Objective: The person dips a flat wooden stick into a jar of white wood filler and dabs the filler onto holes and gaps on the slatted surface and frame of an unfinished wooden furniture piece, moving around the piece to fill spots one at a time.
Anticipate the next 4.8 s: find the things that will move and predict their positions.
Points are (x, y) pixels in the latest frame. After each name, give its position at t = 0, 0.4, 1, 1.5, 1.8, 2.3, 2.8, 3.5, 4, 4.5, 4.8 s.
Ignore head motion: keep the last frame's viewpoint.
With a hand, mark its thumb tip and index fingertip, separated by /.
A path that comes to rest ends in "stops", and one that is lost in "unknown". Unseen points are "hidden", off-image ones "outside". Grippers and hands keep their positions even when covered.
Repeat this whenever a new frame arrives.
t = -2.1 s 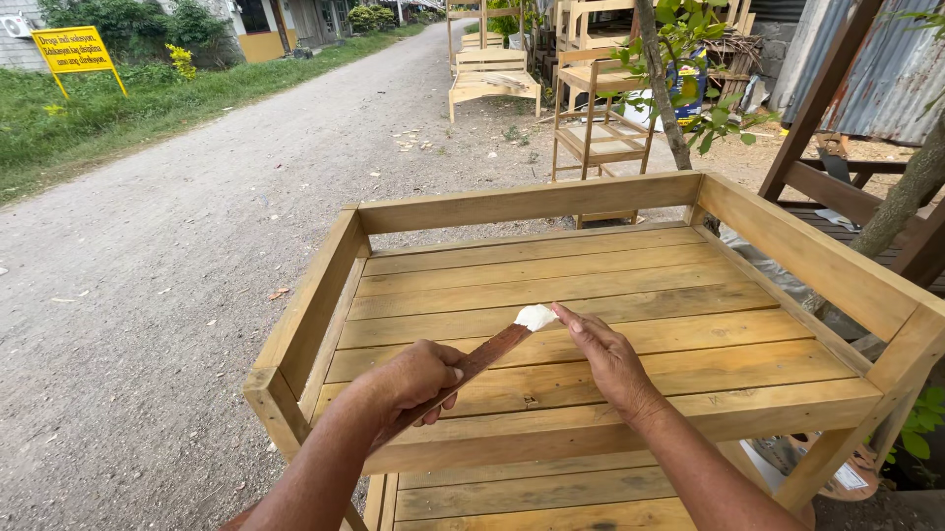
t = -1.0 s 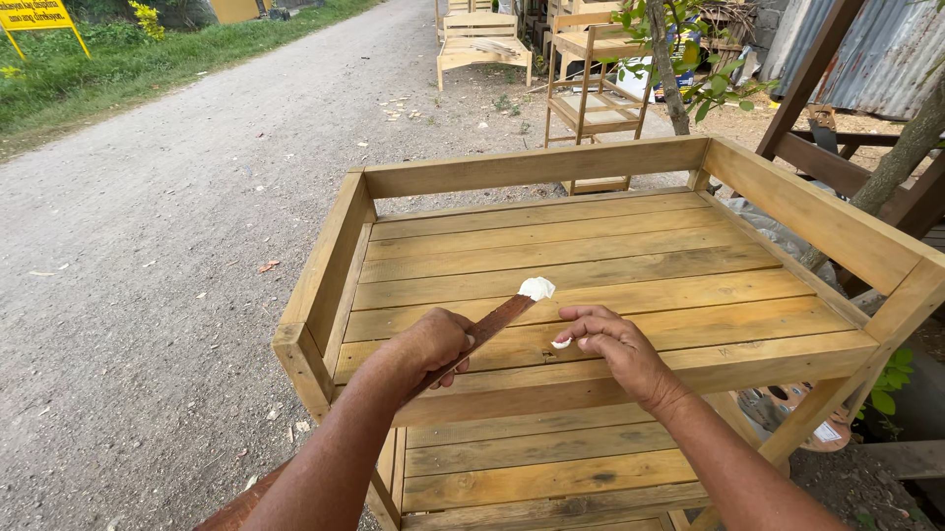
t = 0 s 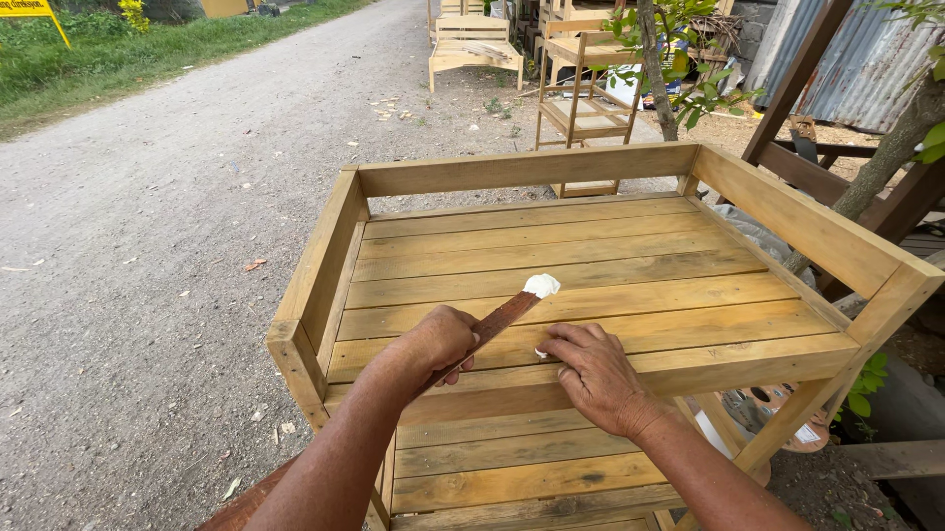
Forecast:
flat brown wooden stick with white filler on its tip: (486, 329) (489, 326) (493, 327) (496, 329) (493, 333) (494, 352) (482, 348) stops
left hand: (473, 335)/(479, 351) (476, 335)/(484, 343) (477, 339)/(485, 354) (479, 341)/(489, 350) (476, 344)/(485, 352) (479, 359)/(488, 369) (468, 357)/(474, 371) stops
right hand: (566, 372)/(546, 346) (546, 385)/(544, 351) (562, 378)/(538, 353) (567, 380)/(550, 350) (563, 386)/(539, 359) (579, 346)/(568, 301) (586, 373)/(557, 362) (561, 399)/(541, 361) (565, 389)/(546, 355) (551, 396)/(548, 356) (548, 391)/(553, 357)

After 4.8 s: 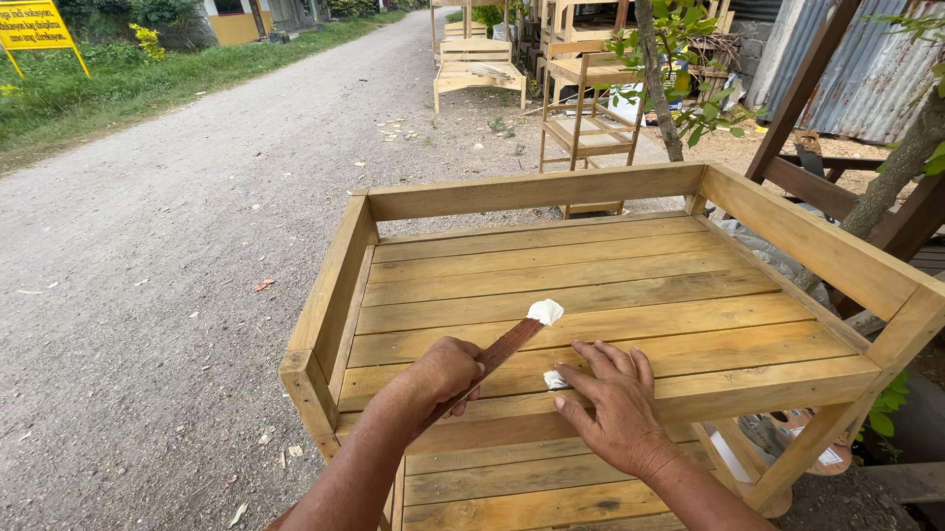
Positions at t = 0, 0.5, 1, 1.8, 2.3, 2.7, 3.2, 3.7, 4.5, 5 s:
flat brown wooden stick with white filler on its tip: (493, 355) (500, 357) (505, 356) (499, 355) (493, 367) (507, 376) (529, 377) (539, 367) (580, 360) (630, 362)
left hand: (478, 366)/(485, 379) (485, 367)/(493, 370) (485, 371)/(494, 379) (483, 366)/(491, 366) (478, 376)/(486, 379) (490, 386)/(497, 393) (512, 388)/(519, 396) (525, 376)/(533, 381) (566, 370)/(575, 377) (615, 372)/(626, 376)
right hand: (558, 400)/(563, 366) (567, 418)/(551, 385) (553, 418)/(557, 376) (534, 427)/(538, 379) (567, 419)/(580, 380) (612, 368)/(616, 325) (615, 372)/(604, 334) (654, 345)/(626, 326) (785, 362)/(765, 347) (781, 366)/(757, 348)

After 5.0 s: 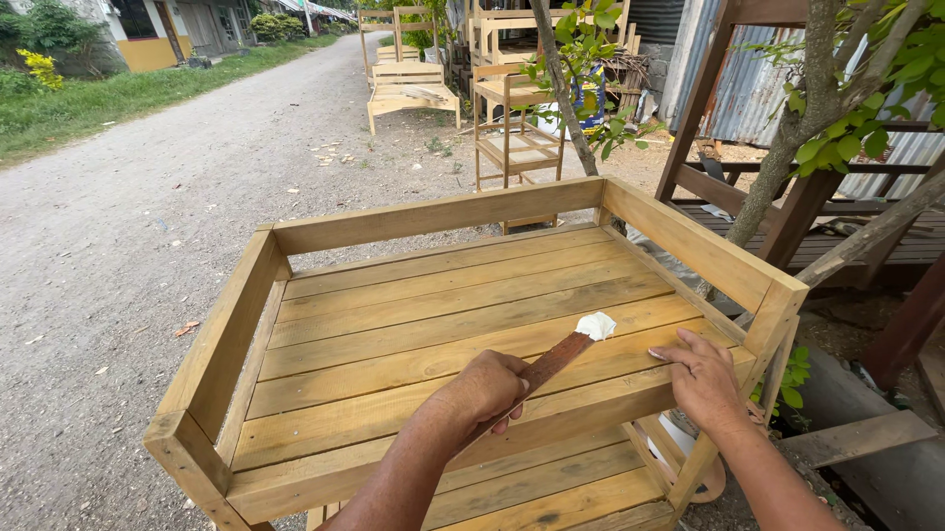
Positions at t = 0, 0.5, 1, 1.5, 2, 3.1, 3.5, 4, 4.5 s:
right hand: (676, 362)/(656, 347) (673, 362)/(649, 348) (657, 378)/(634, 356) (675, 398)/(627, 352) (678, 391)/(647, 349) (656, 379)/(633, 363) (657, 375)/(653, 355) (648, 375)/(638, 362) (653, 378)/(653, 364)

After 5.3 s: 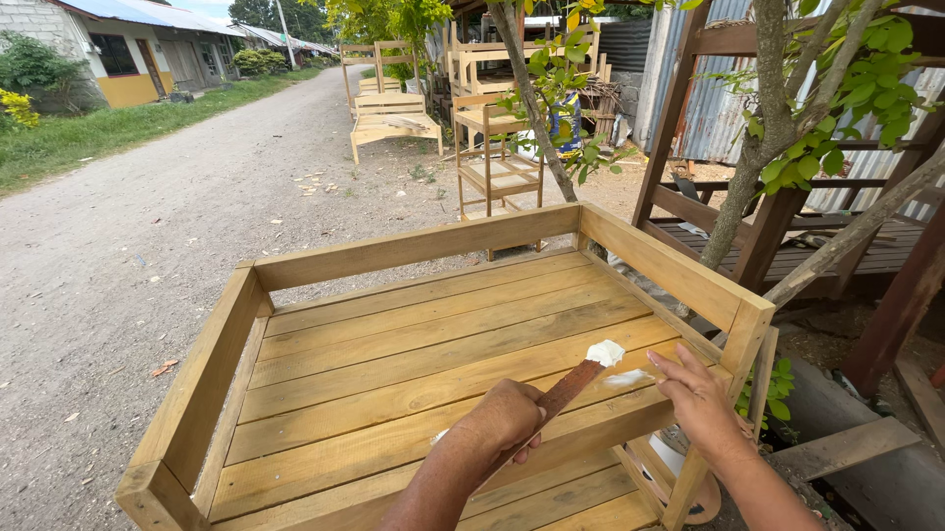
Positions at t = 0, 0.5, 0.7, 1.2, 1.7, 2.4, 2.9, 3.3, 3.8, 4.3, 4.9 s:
flat brown wooden stick with white filler on its tip: (554, 400) (591, 394) (603, 385) (614, 371) (612, 374) (607, 367) (611, 367) (605, 369) (607, 379) stops
left hand: (539, 410)/(547, 415) (576, 405)/(583, 414) (586, 399)/(597, 403) (600, 385)/(608, 391) (598, 386)/(606, 389) (592, 379)/(601, 383) (591, 382)/(603, 386) (587, 387)/(598, 387) (588, 396)/(602, 398) (598, 390)/(610, 395) (593, 392)/(603, 396)
right hand: (661, 380)/(651, 353) (692, 367)/(666, 351) (707, 372)/(676, 354) (723, 382)/(701, 356) (727, 399)/(695, 357) (696, 375)/(677, 350) (699, 349)/(665, 338) (722, 381)/(699, 355) (717, 390)/(683, 348) (735, 405)/(690, 370) (743, 401)/(687, 369)

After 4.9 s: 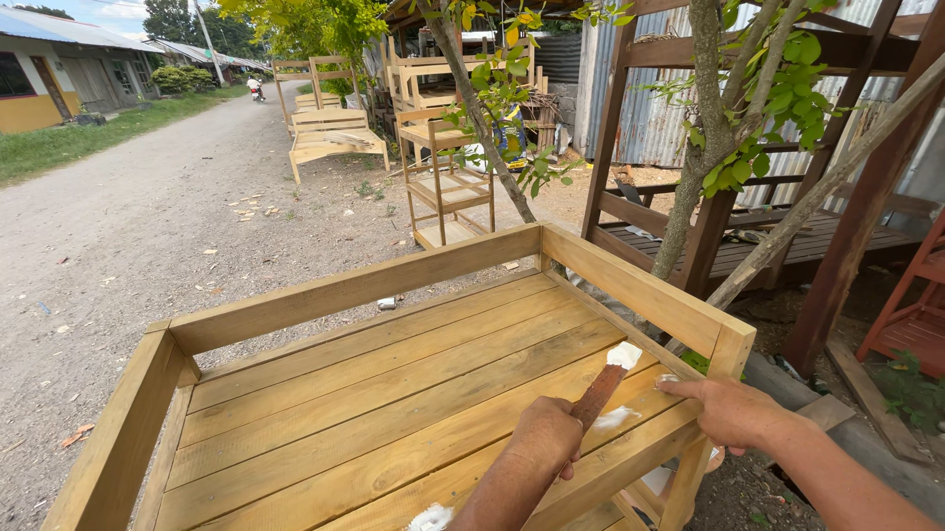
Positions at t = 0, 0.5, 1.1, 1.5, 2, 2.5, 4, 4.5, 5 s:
flat brown wooden stick with white filler on its tip: (588, 409) (588, 412) (580, 413) (584, 410) (590, 411) (584, 413) (525, 397) (483, 389) (405, 417)
left hand: (573, 428)/(583, 430) (573, 433)/(583, 434) (566, 431)/(572, 434) (569, 427)/(580, 430) (573, 431)/(586, 435) (571, 432)/(583, 438) (515, 410)/(525, 409) (475, 404)/(485, 403) (398, 433)/(408, 426)
right hand: (723, 418)/(663, 387) (713, 413)/(663, 384) (706, 411)/(660, 379) (677, 390)/(651, 358) (683, 388)/(653, 355) (698, 398)/(669, 379) (701, 418)/(668, 371) (631, 376)/(600, 359) (505, 400)/(475, 399)

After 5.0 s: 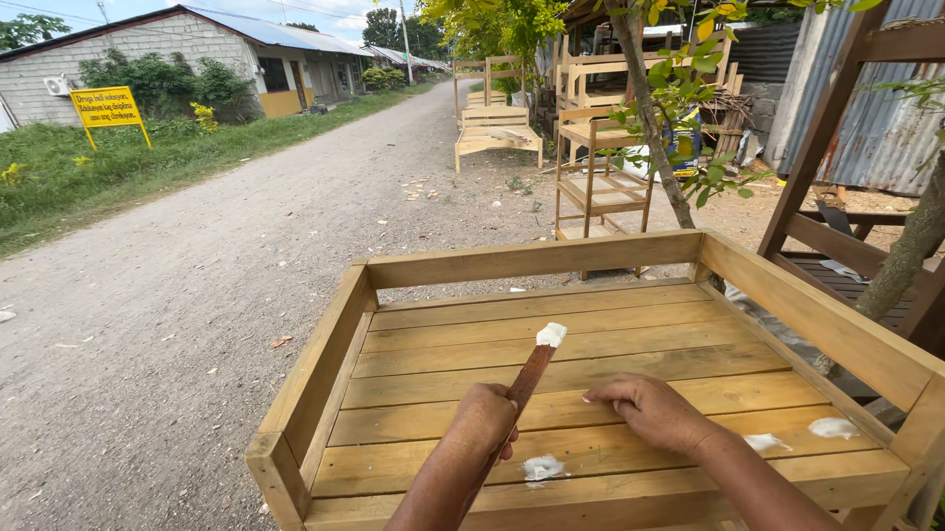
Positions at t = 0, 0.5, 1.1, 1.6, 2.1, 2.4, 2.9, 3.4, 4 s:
flat brown wooden stick with white filler on its tip: (518, 394) (515, 392) (514, 393) (514, 395) (514, 404) (504, 407) (497, 407) (499, 401) (498, 409)
left hand: (510, 405)/(520, 403) (505, 404)/(515, 407) (502, 406)/(507, 403) (500, 410)/(509, 407) (498, 420)/(507, 418) (488, 424)/(503, 420) (485, 423)/(497, 419) (485, 416)/(496, 411) (482, 425)/(498, 422)
right hand: (619, 406)/(588, 397) (617, 417)/(579, 416) (628, 427)/(574, 410) (619, 434)/(567, 409) (606, 393)/(554, 358) (616, 415)/(572, 398) (614, 409)/(575, 411) (614, 429)/(567, 404) (650, 436)/(609, 409)

